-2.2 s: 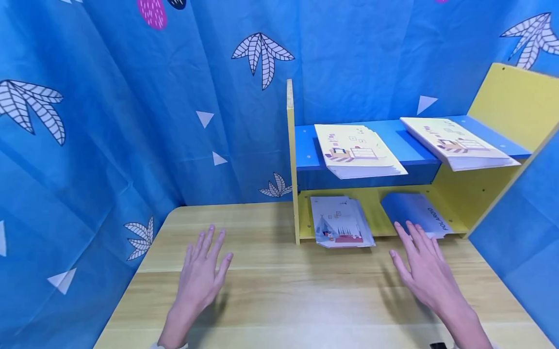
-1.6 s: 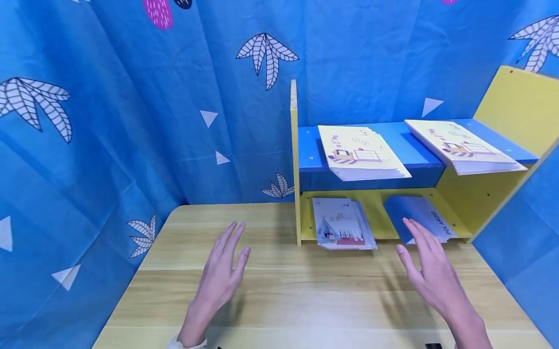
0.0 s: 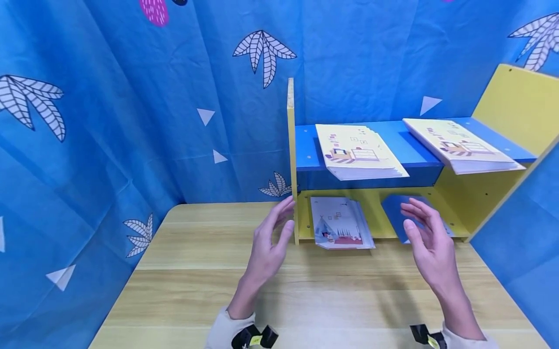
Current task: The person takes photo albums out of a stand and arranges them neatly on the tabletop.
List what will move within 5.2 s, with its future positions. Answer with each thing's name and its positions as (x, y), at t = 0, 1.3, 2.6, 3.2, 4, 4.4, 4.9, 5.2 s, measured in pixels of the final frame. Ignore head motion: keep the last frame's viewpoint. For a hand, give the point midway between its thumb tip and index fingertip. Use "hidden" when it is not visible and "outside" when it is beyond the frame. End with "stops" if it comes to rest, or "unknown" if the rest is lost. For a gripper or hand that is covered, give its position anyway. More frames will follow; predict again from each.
stack of cream illustrated photo albums: (358, 150) (358, 150) (357, 150) (355, 150) (357, 153) (357, 158) (355, 169) (352, 175)
left hand: (288, 210) (312, 176) (322, 151) (326, 151) (324, 162) (321, 172) (322, 190) (319, 200)
right hand: (406, 212) (409, 182) (397, 159) (388, 159) (386, 171) (383, 183) (380, 199) (377, 207)

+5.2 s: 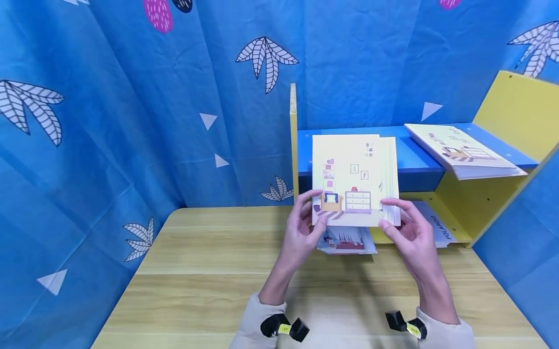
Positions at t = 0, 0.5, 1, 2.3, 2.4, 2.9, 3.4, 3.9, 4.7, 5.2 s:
stack of cream illustrated photo albums: (355, 179) (345, 185) (331, 189) (308, 195) (306, 196) (297, 194) (287, 192) (280, 190) (268, 189) (259, 187)
left hand: (322, 204) (310, 212) (295, 217) (273, 222) (271, 223) (261, 222) (251, 220) (244, 218) (231, 216) (222, 214)
right hand: (380, 211) (370, 216) (354, 222) (334, 226) (332, 226) (323, 225) (314, 223) (310, 220) (300, 218) (294, 215)

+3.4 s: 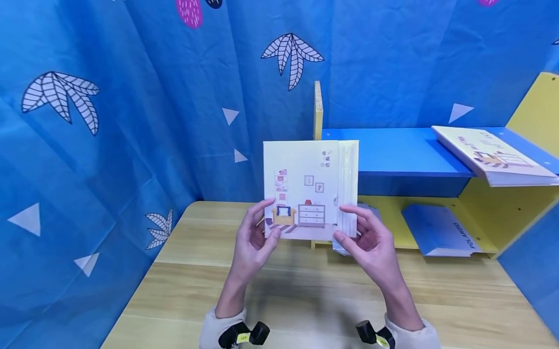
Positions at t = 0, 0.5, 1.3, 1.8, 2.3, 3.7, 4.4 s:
stack of cream illustrated photo albums: (311, 190) (304, 188) (292, 187) (283, 184) (275, 183) (257, 184) (246, 188)
left hand: (272, 216) (266, 214) (253, 211) (245, 209) (237, 207) (220, 203) (211, 202)
right hand: (336, 222) (332, 220) (322, 217) (316, 214) (308, 211) (287, 211) (274, 209)

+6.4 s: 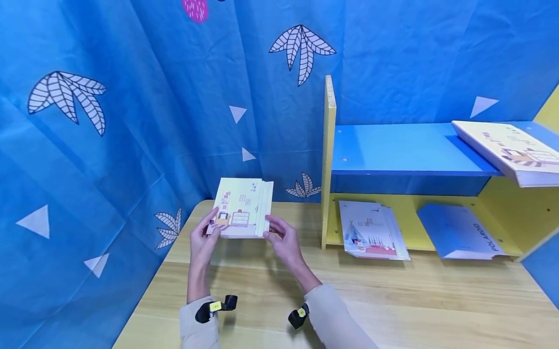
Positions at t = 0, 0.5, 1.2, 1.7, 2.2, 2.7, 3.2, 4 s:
stack of cream illustrated photo albums: (242, 207) (241, 212) (242, 218) (241, 220) (242, 222) (242, 222) (242, 223) (248, 226)
left hand: (213, 218) (213, 222) (215, 228) (213, 229) (213, 230) (212, 233) (215, 233) (209, 229)
right hand: (262, 226) (260, 230) (259, 237) (256, 239) (255, 242) (256, 243) (258, 242) (266, 236)

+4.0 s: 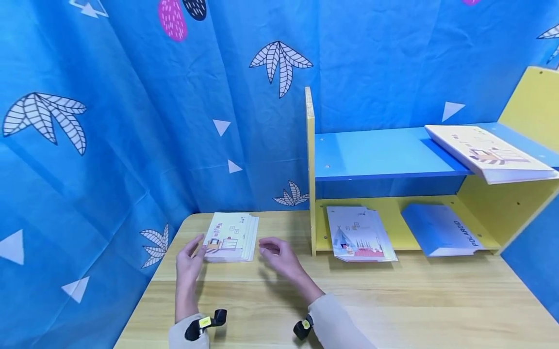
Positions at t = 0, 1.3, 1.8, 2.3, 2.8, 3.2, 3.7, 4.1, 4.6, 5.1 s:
left hand: (198, 242) (214, 228) (224, 221) (237, 219) (256, 218) (277, 218) (301, 219) (324, 215) (352, 218) (370, 216)
right hand: (255, 246) (284, 236) (296, 230) (305, 226) (331, 225) (353, 225) (377, 223) (395, 222) (427, 222) (446, 224)

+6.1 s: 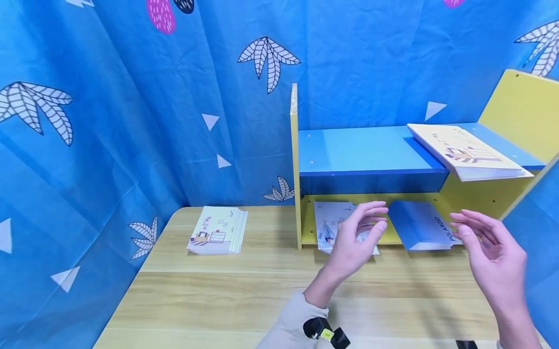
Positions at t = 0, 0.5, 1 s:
left hand: (384, 214) (403, 203) (421, 189)
right hand: (461, 222) (479, 216) (496, 202)

